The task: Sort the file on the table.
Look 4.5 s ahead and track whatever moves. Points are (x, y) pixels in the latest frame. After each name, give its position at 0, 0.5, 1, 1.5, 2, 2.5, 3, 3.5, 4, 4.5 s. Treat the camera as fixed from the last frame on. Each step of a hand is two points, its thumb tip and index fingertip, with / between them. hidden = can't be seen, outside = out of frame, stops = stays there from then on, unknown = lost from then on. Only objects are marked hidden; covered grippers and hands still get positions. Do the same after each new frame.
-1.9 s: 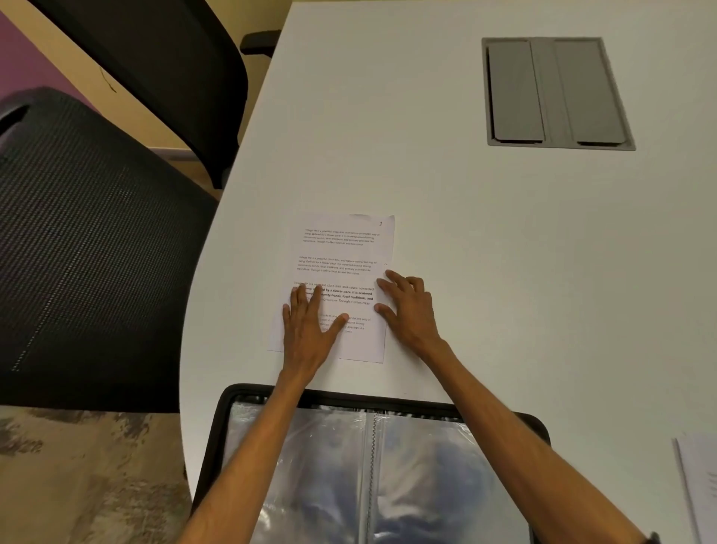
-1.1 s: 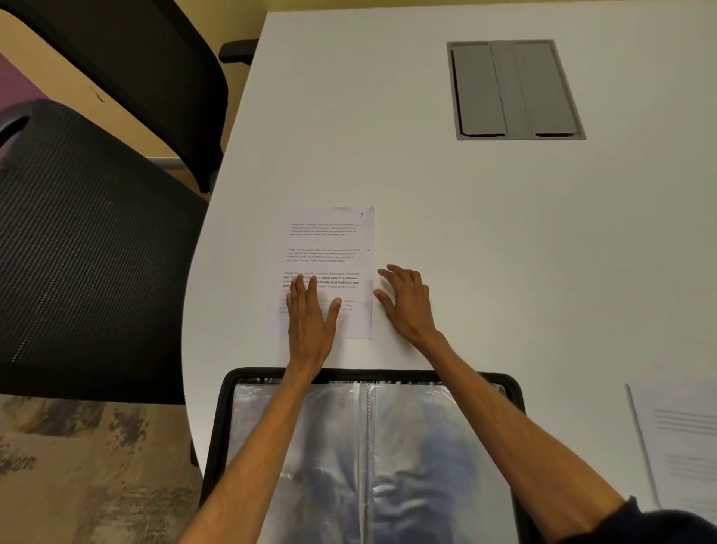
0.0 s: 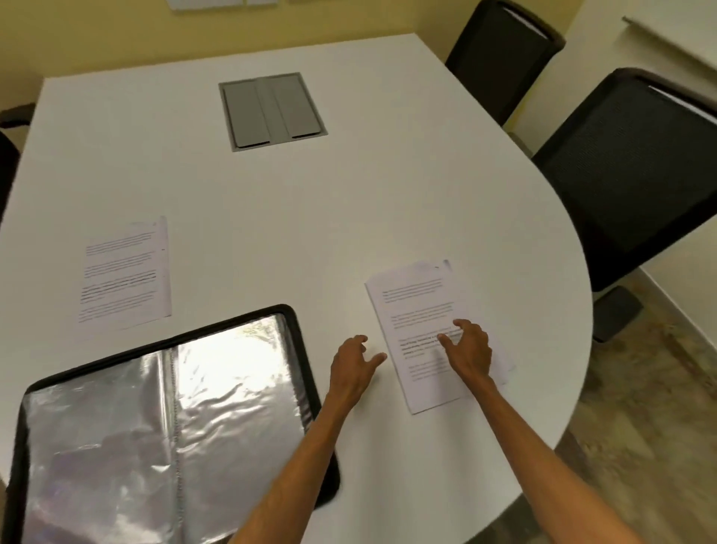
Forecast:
printed sheet numbered 3: (426, 334) (417, 341) (393, 335) (380, 341) (382, 353) (378, 332) (329, 262) (315, 233) stops
left hand: (384, 354)/(366, 339) (399, 356)/(387, 357) (370, 348)/(370, 364) (358, 359)/(359, 360) (350, 371)/(353, 366) (342, 349)/(345, 343) (286, 277)/(287, 280) (280, 250)/(276, 250) (286, 247)/(278, 250) (286, 244)/(277, 253)
right hand: (440, 337)/(454, 325) (464, 353)/(478, 336) (473, 345)/(471, 347) (465, 342)/(466, 337) (464, 357)/(470, 347) (420, 323)/(425, 323) (361, 256)/(364, 258) (341, 222)/(349, 222) (346, 222)/(354, 212) (346, 221)/(349, 217)

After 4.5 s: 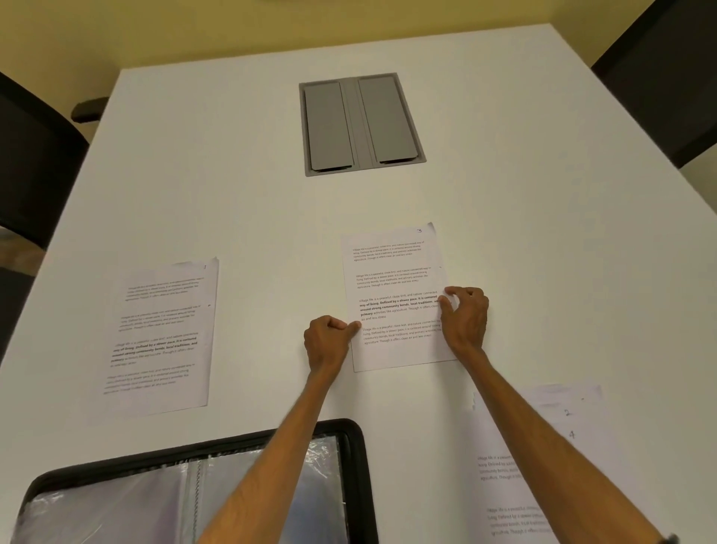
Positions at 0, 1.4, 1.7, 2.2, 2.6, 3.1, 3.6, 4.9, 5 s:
printed sheet numbered 4: (532, 488) (499, 499) (506, 520) (507, 499) (510, 443) (522, 343) (514, 296) (530, 292) (530, 292)
left hand: (359, 323)/(347, 334) outside outside outside (483, 469)/(483, 476) (507, 357)/(482, 338) (485, 300)/(464, 293) (518, 370)/(506, 354) (519, 396)/(505, 379)
right hand: (443, 299)/(447, 291) outside/(620, 527) outside (627, 532)/(616, 524) (622, 455)/(618, 449) (610, 323)/(610, 320) (575, 272)/(576, 271) (556, 350)/(563, 337) (567, 373)/(572, 362)

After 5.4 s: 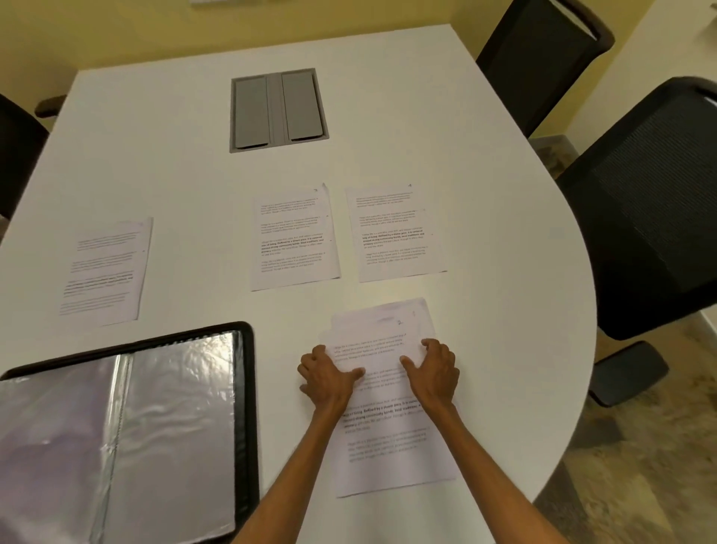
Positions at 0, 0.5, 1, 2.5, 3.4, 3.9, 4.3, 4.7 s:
printed sheet numbered 2: (387, 402) (391, 395) (407, 385) (217, 263) (207, 257) (199, 256) stops
left hand: (365, 370)/(325, 351) (345, 388)/(328, 373) (334, 386)/(319, 370) (150, 281)/(140, 274) (167, 272)/(151, 262) (177, 278)/(169, 265) (219, 324)/(217, 315) (282, 366)/(275, 358)
right hand: (403, 357)/(423, 344) (414, 380)/(430, 361) (422, 357)/(424, 350) (226, 253)/(232, 255) (233, 255)/(240, 253) (233, 261)/(244, 259) (273, 301)/(283, 301) (350, 348)/(361, 346)

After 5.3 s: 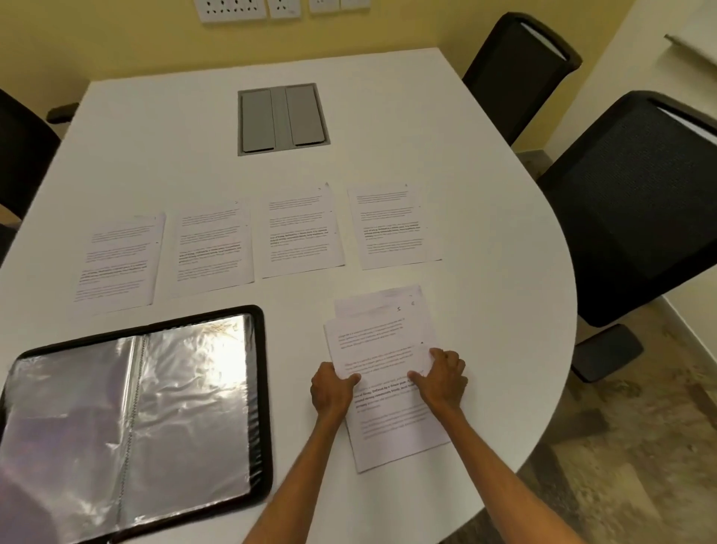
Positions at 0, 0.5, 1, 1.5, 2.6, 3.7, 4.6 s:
printed sheet numbered 5: (388, 384) (386, 380) (397, 351) (442, 278) (477, 219) stops
left hand: (359, 377)/(340, 373) (344, 370)/(338, 375) (357, 335)/(357, 338) (411, 276)/(397, 270) (452, 222)/(442, 217) (437, 237)/(430, 229) (360, 341)/(344, 329)
right hand: (409, 375)/(432, 353) (409, 370)/(426, 364) (433, 340)/(439, 339) (483, 269)/(485, 267) (505, 210)/(507, 210) (475, 222)/(481, 215) (414, 332)/(427, 322)

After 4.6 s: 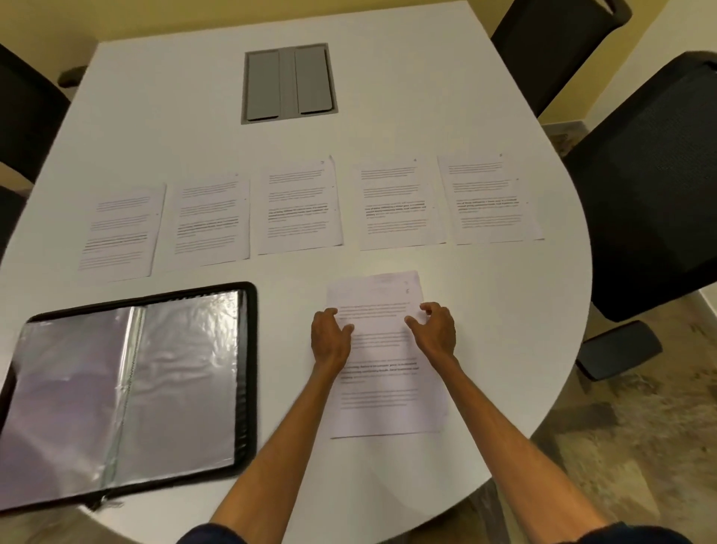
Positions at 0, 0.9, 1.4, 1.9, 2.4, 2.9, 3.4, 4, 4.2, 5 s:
printed sheet numbered 6: (382, 357) (385, 361) (383, 361) (382, 362) (384, 363) (382, 365) (376, 345) (429, 330) (457, 341) (397, 369)
stack of printed papers: (382, 353) (385, 357) (383, 357) (381, 359) (383, 359) (380, 361) (375, 342) (429, 327) (459, 338) (396, 366)
left hand: (350, 325)/(335, 312) (339, 352)/(330, 346) (330, 348)/(327, 348) (338, 346)/(328, 343) (341, 342)/(334, 341) (352, 347)/(340, 341) (352, 332)/(318, 320) (398, 316)/(392, 322) (426, 321)/(421, 328) (359, 358)/(358, 367)
right hand: (406, 319)/(422, 309) (407, 353)/(428, 330) (428, 341)/(429, 334) (412, 337)/(426, 331) (423, 333)/(427, 328) (407, 331)/(424, 327) (398, 319)/(404, 317) (468, 311)/(479, 311) (504, 321)/(515, 320) (440, 346)/(448, 343)

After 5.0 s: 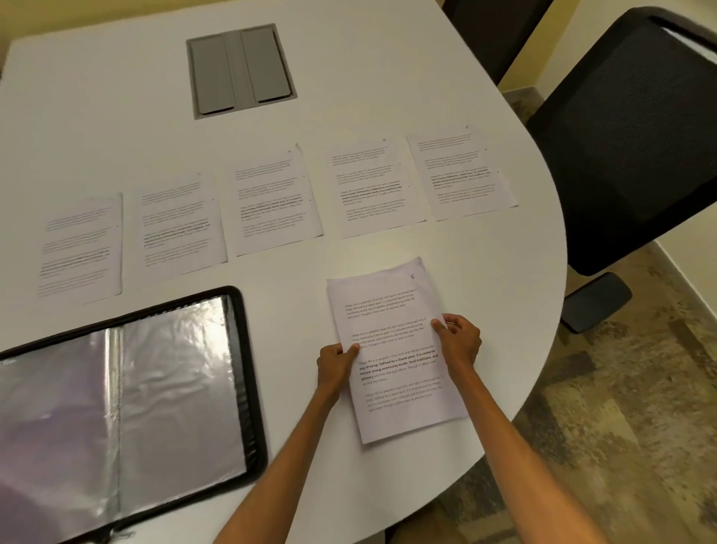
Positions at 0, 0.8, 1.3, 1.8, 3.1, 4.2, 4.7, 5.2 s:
printed sheet numbered 6: (394, 351) (350, 408) (346, 449) (347, 462) (306, 330) (292, 309) stops
stack of printed papers: (394, 349) (356, 395) (350, 432) (350, 446) (360, 455) (360, 455) (360, 455) (356, 446)
left hand: (357, 346)/(357, 355) (306, 404)/(308, 405) (304, 447)/(285, 441) (295, 461)/(286, 483) (264, 342)/(255, 357) (259, 321)/(235, 316) (279, 392)/(267, 392) (300, 431)/(278, 420)
right hand: (435, 323)/(442, 319) (394, 381)/(404, 374) (390, 417)/(396, 415) (389, 425)/(394, 424) (349, 304)/(354, 300) (339, 297)/(348, 295) (367, 350)/(378, 347) (377, 403)/(388, 390)

